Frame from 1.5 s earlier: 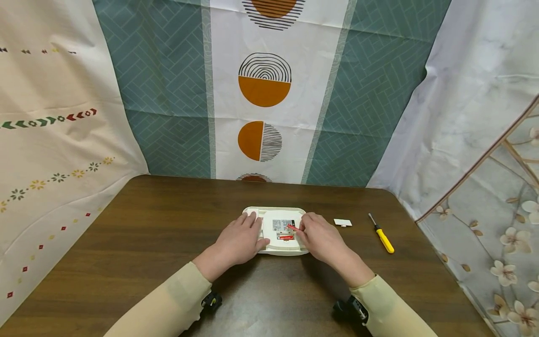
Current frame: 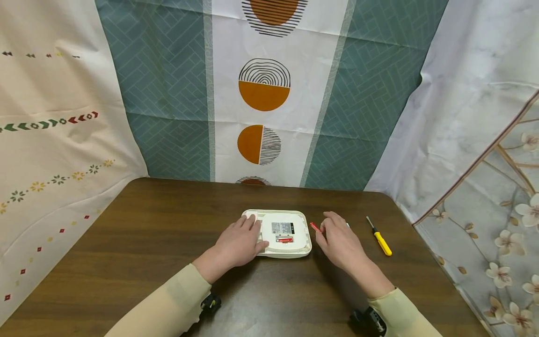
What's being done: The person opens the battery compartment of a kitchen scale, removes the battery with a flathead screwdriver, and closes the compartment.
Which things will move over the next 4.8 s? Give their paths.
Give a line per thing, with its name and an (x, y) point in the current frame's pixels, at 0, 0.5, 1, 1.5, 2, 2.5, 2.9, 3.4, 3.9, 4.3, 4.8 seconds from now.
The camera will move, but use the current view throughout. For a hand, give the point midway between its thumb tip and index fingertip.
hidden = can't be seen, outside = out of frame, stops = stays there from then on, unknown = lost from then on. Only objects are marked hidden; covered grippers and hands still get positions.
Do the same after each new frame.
red battery: (315, 227) (328, 227) (339, 227) (346, 228) (351, 232) (352, 235) (352, 237) (353, 237) (352, 237) (352, 236) hidden
right hand: (319, 235) (332, 234) (343, 235) (349, 236) (354, 239) (356, 241) (356, 243) (357, 243) (356, 242) (351, 234) (338, 221)

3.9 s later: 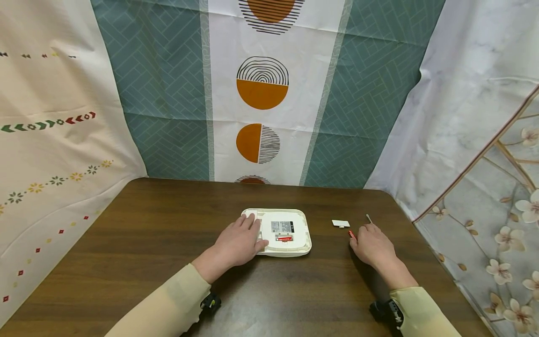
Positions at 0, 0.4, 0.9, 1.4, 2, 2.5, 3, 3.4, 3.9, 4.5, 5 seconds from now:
right hand: (355, 240) (350, 233) (338, 219) (322, 213) (298, 219) (288, 232) (288, 239) stops

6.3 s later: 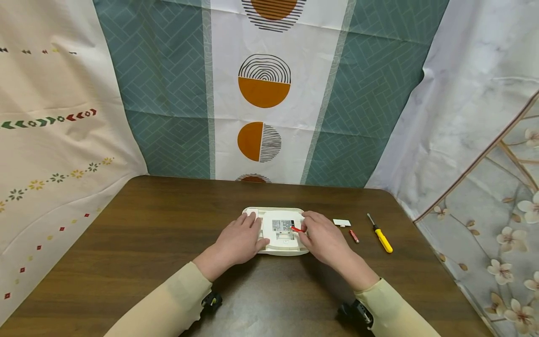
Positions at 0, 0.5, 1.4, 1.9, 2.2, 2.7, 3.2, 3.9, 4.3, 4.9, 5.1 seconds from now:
red battery: (297, 229) (304, 227) (321, 225) (328, 224) (331, 225) (335, 229) (337, 232) stops
right hand: (301, 235) (309, 233) (325, 232) (332, 231) (336, 233) (340, 236) stops

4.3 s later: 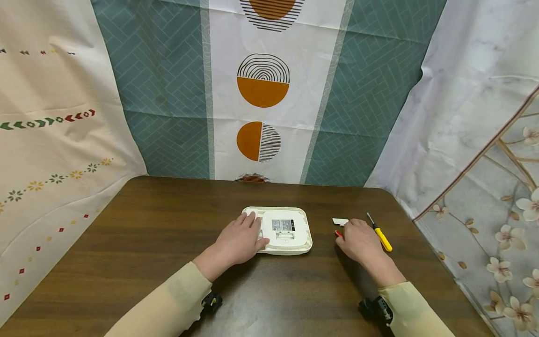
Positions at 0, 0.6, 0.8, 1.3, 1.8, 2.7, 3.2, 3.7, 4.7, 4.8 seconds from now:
right hand: (342, 240) (342, 238) (343, 238) (343, 238) (343, 238) (341, 235) (339, 228) (340, 219) (346, 217) (344, 218)

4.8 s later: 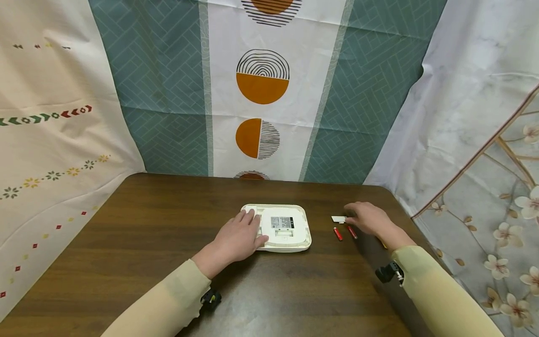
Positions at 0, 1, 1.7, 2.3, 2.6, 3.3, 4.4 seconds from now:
white battery compartment cover: (339, 219) (338, 215) (337, 215) (333, 208) (326, 204) (306, 209) (284, 230)
right hand: (343, 216) (337, 219) (335, 219) (331, 211) (325, 208) (305, 213) (284, 234)

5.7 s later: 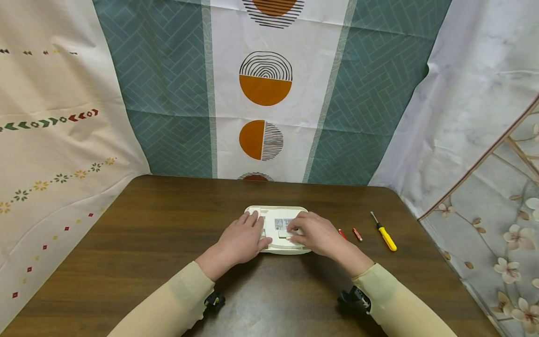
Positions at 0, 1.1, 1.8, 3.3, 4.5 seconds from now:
right hand: (287, 238) (287, 236) (291, 226) (292, 226) (291, 239)

